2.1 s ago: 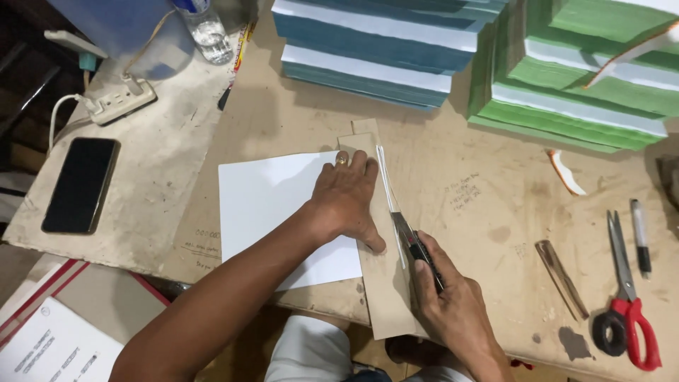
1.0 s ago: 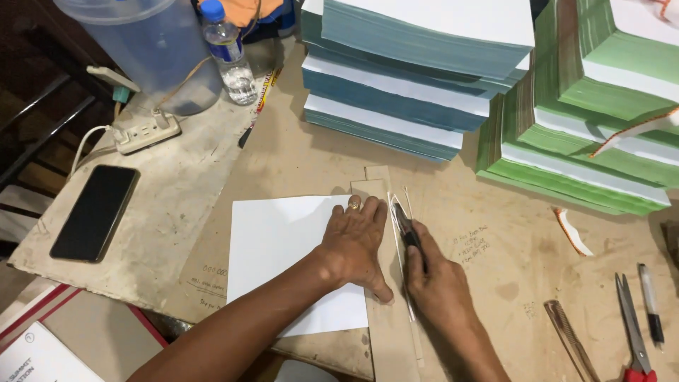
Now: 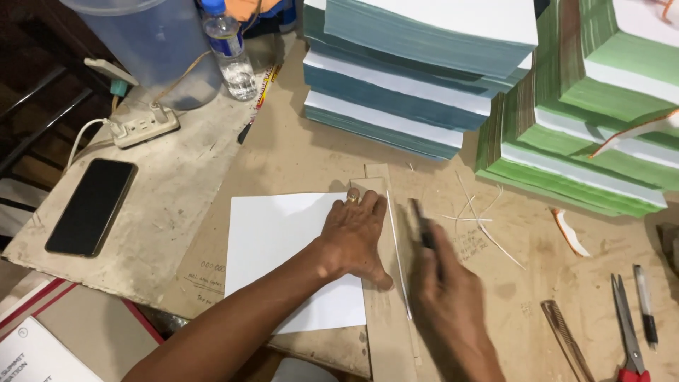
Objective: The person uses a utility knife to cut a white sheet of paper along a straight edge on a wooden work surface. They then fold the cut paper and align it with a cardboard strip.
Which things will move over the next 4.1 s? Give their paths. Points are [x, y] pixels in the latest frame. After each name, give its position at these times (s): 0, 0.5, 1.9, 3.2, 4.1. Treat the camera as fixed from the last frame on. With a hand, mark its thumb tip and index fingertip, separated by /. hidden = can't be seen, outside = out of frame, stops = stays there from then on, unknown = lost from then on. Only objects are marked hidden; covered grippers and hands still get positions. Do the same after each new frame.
black utility knife: [424, 229] [400, 219] [409, 287] [405, 224] [399, 216]
right hand: [430, 251]/[434, 218] [404, 237]/[408, 204] [416, 318]/[416, 276] [411, 242]/[414, 210] [402, 229]/[404, 203]

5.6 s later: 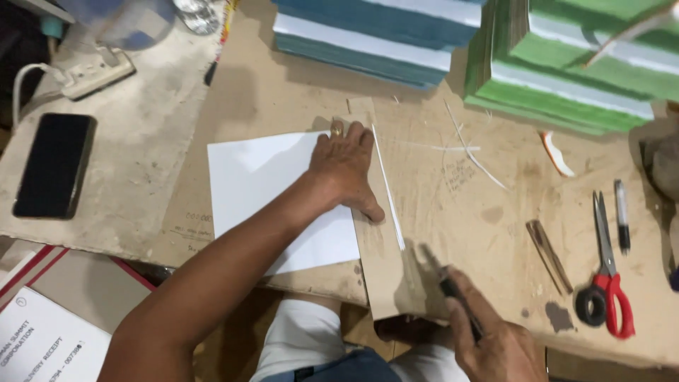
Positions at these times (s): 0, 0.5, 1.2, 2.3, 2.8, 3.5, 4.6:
black utility knife: [450, 286] [435, 206] [410, 170] [392, 166] [395, 157] [380, 147] [405, 244]
right hand: [452, 308]/[457, 264] [433, 227]/[434, 202] [417, 185]/[416, 159] [398, 178]/[400, 151] [402, 173]/[403, 145] [384, 163]/[384, 138] [410, 270]/[410, 232]

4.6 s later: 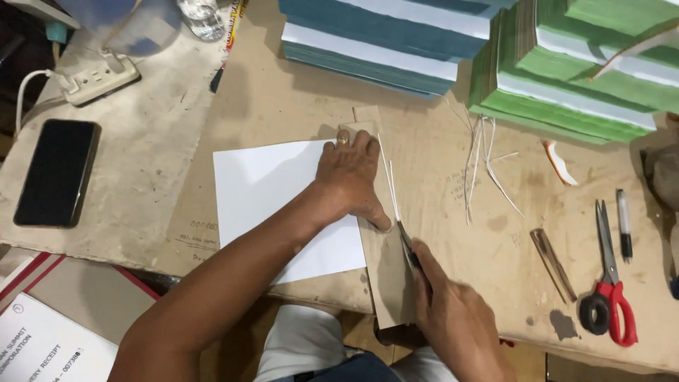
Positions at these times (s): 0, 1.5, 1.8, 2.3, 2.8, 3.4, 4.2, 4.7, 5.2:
black utility knife: [411, 253] [417, 233] [465, 216] [396, 161] [387, 154] [391, 172] [414, 289] [474, 271] [412, 203]
right hand: [415, 279]/[415, 239] [420, 248]/[418, 216] [462, 238]/[470, 206] [399, 182]/[401, 150] [393, 174]/[393, 147] [398, 195]/[394, 165] [418, 319]/[423, 280] [470, 287]/[484, 250] [418, 212]/[415, 185]

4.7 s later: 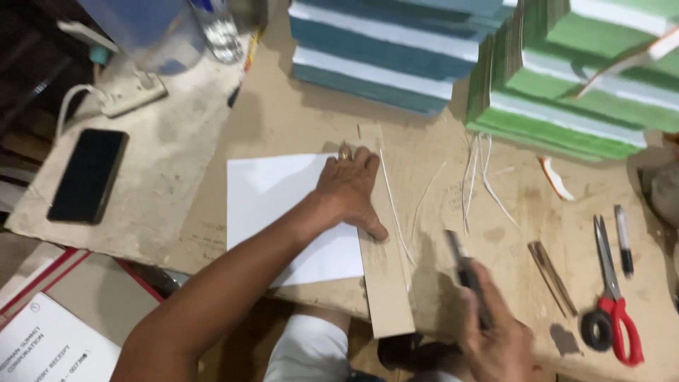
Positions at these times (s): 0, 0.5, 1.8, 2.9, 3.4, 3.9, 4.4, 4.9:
black utility knife: [467, 276] [407, 212] [560, 303] [578, 310] [579, 301] [543, 275] [529, 264] [529, 264]
stack of white paper: [299, 218] [299, 218] [299, 218] [299, 218] [299, 218] [299, 218] [301, 215] [316, 213]
long cardboard strip: [379, 240] [377, 241] [379, 232] [379, 232] [379, 232] [379, 232] [379, 232] [442, 243]
bunch of thin white paper trimmings: [480, 175] [480, 175] [529, 190] outside hidden hidden hidden hidden
left hand: [381, 242]/[375, 164] [381, 241]/[373, 166] [476, 222]/[514, 194] outside outside outside/[564, 338] [318, 204]/[310, 141] [316, 204]/[309, 156]
right hand: [464, 293]/[479, 258] [414, 219]/[412, 194] [550, 317]/[560, 297] [573, 327]/[557, 322] [572, 325]/[559, 318] [557, 300]/[575, 277] [420, 302]/[444, 272] [434, 312]/[466, 289]

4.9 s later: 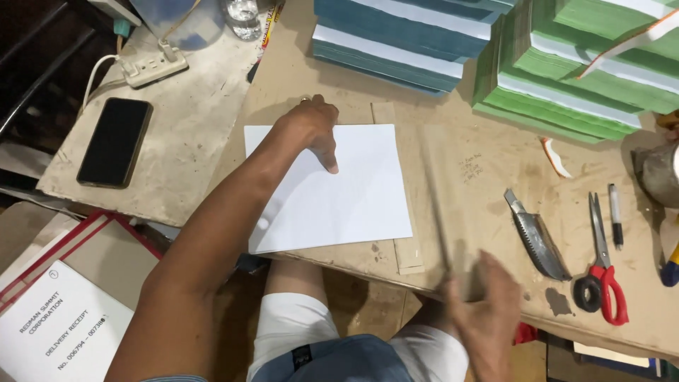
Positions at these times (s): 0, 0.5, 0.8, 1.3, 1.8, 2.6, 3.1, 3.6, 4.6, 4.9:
stack of white paper: [331, 186] [331, 186] [324, 172] [332, 136] [320, 167] [303, 180] [344, 171] [357, 172] stops
long cardboard strip: [451, 212] [487, 206] stops
left hand: [334, 175]/[326, 130] [338, 166]/[336, 135] [307, 144]/[311, 142] [242, 174]/[232, 167] [249, 198]/[228, 182] [263, 178]/[259, 159] [308, 166]/[297, 150] [321, 173]/[296, 149] [356, 182]/[362, 155] [366, 208]/[364, 158]
right hand: [443, 273]/[473, 253] [397, 271]/[421, 245] [428, 250]/[446, 230] [379, 184]/[380, 179] [370, 185]/[370, 192] [382, 242]/[395, 212] [428, 242]/[430, 221] [436, 249]/[436, 229] [376, 252]/[373, 237] [469, 265]/[478, 253]

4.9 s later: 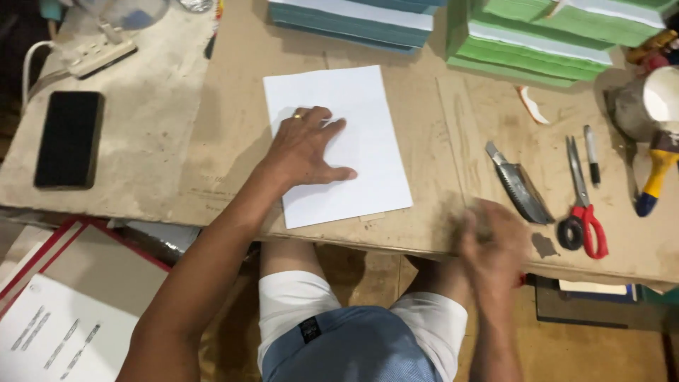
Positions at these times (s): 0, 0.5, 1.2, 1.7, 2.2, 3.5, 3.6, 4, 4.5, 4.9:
long cardboard strip: [465, 157] [465, 157] [465, 157] [465, 157] [465, 157] [348, 147] [348, 150] [348, 150] [348, 149] [347, 142]
left hand: [351, 176]/[342, 125] [353, 163]/[347, 136] [353, 161]/[347, 134] [351, 167]/[346, 134] [328, 169]/[336, 122] [320, 170]/[323, 125] [321, 176]/[323, 125] [324, 183]/[324, 124] [324, 184]/[324, 123] [323, 173]/[323, 113]
right hand: [458, 219]/[466, 206] [401, 216]/[392, 198] [409, 192]/[393, 191] [413, 190]/[401, 190] [473, 230]/[494, 206] [391, 215]/[403, 200] [410, 193]/[418, 180] [392, 134]/[413, 126] [382, 133]/[391, 130] [384, 127]/[383, 126]

